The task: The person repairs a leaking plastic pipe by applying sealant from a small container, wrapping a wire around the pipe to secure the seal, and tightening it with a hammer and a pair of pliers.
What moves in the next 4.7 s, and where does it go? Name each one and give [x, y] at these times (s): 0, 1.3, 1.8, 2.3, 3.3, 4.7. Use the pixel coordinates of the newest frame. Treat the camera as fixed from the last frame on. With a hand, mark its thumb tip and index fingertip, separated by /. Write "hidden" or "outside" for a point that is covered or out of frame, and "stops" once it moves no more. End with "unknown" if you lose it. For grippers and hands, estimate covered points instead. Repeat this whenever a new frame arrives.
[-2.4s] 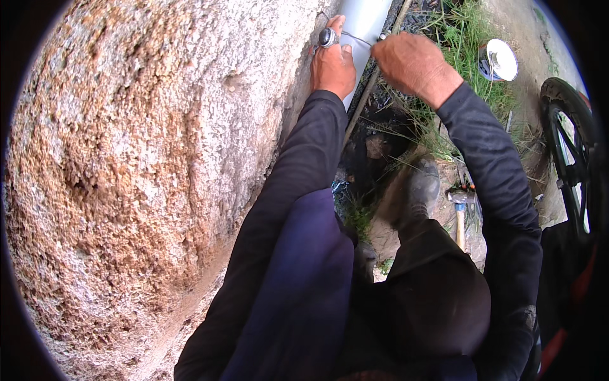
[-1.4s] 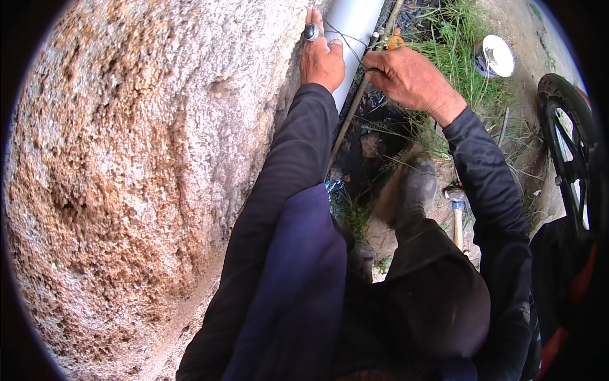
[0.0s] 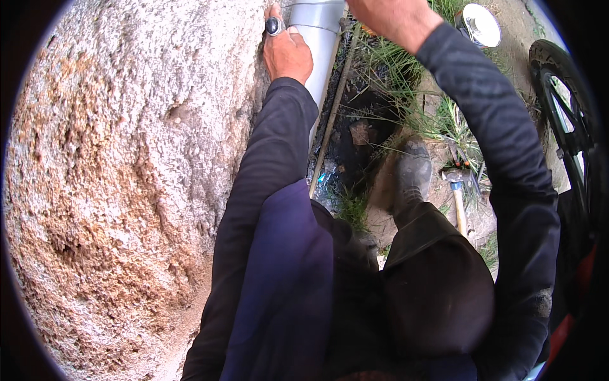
thin metal tie wire: [322, 26] [324, 24] [327, 32] [334, 20] [350, 18] [349, 31]
left hand: [293, 27]/[275, 6] [290, 37]/[289, 10] [316, 29]/[285, 13] [317, 32]/[302, 8] [323, 18]/[322, 20] [333, 31]/[340, 22]
right hand: [360, 5]/[361, 4] outside [355, 45]/[359, 42] [376, 31]/[380, 39] [412, 31]/[412, 26] [383, 41]/[375, 28]

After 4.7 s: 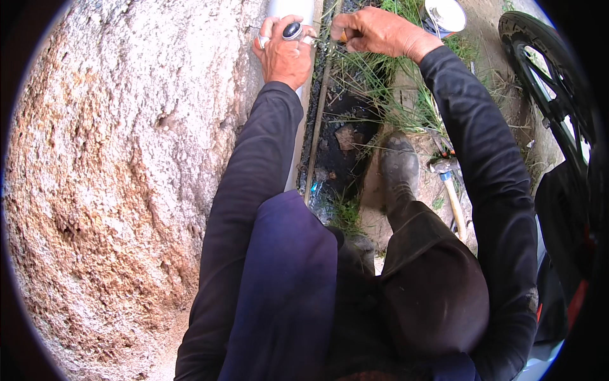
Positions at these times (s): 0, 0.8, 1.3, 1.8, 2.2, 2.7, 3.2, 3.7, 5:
thin metal tie wire: [318, 40] [320, 32] [319, 42] [312, 32] [310, 34] [311, 34] [315, 39] hidden [328, 28]
left hand: [304, 43]/[310, 33] [310, 40]/[315, 33] [309, 41]/[311, 41] [309, 41]/[312, 36] [301, 41]/[300, 29] [301, 35]/[296, 24] [303, 42]/[297, 23] [309, 47]/[296, 13] [309, 39]/[302, 10]
right hand: [350, 44]/[341, 33] [328, 39]/[333, 46] [337, 45]/[333, 46] [324, 41]/[330, 35] [320, 37]/[320, 26] [320, 43]/[321, 33] [328, 37]/[338, 40] [400, 70]/[409, 73] [343, 30]/[339, 36]

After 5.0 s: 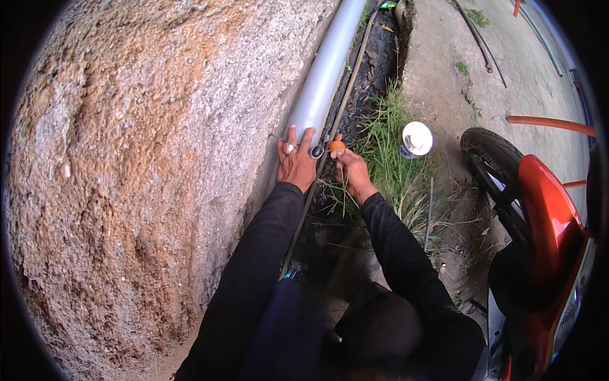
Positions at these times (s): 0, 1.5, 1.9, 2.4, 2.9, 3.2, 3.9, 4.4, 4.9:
thin metal tie wire: [326, 150] [309, 152] [299, 147] stops
wooden-handled hammer with blue band: [404, 275] [404, 275] [404, 275] [404, 275] [410, 281] [407, 228] [297, 174] [305, 169] [325, 165]
left hand: [310, 155]/[311, 130] [308, 155]/[309, 150] [307, 155]/[305, 135] [289, 198]/[290, 164] [293, 207]/[286, 173] [288, 216]/[277, 183] [291, 226]/[271, 192] [286, 219]/[260, 192] [279, 215]/[259, 193]
right hand: [337, 151]/[333, 156] [323, 149]/[321, 158] [345, 176]/[345, 162] [425, 271]/[432, 267] [408, 290]/[414, 286] [401, 243]/[397, 229] [293, 177]/[290, 173] [301, 172]/[298, 173] [321, 161]/[319, 169]

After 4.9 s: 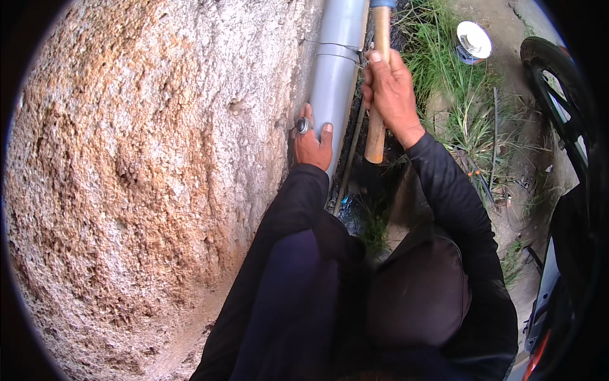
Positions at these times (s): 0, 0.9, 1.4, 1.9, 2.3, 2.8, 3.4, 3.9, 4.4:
wooden-handled hammer with blue band: [381, 59] [388, 64] [368, 80] [378, 72] [364, 77] [368, 80] [459, 129] [475, 204] [468, 203]
right hand: [375, 54]/[374, 64] [379, 61]/[374, 71] [358, 70]/[356, 82] [370, 60]/[363, 72] [350, 73]/[350, 84] [356, 75]/[352, 86] [456, 150]/[465, 142] [469, 214]/[477, 205] [470, 183]/[481, 174]

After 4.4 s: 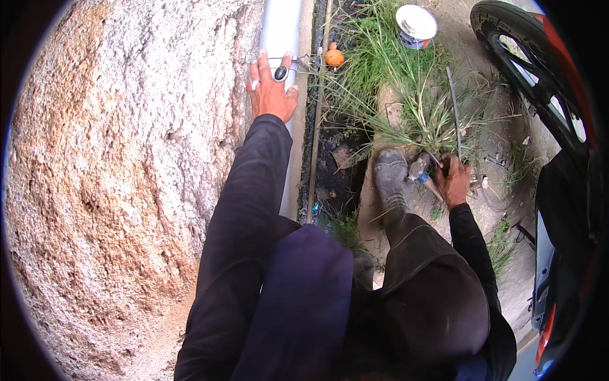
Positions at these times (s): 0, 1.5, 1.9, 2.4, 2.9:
orange-handled pliers: [443, 162] [335, 49] [338, 66] [334, 63] [328, 79]
right hand: [437, 168]/[447, 157] [360, 44]/[345, 25] [347, 86]/[348, 82] [357, 76]/[351, 52] [332, 90]/[334, 86]

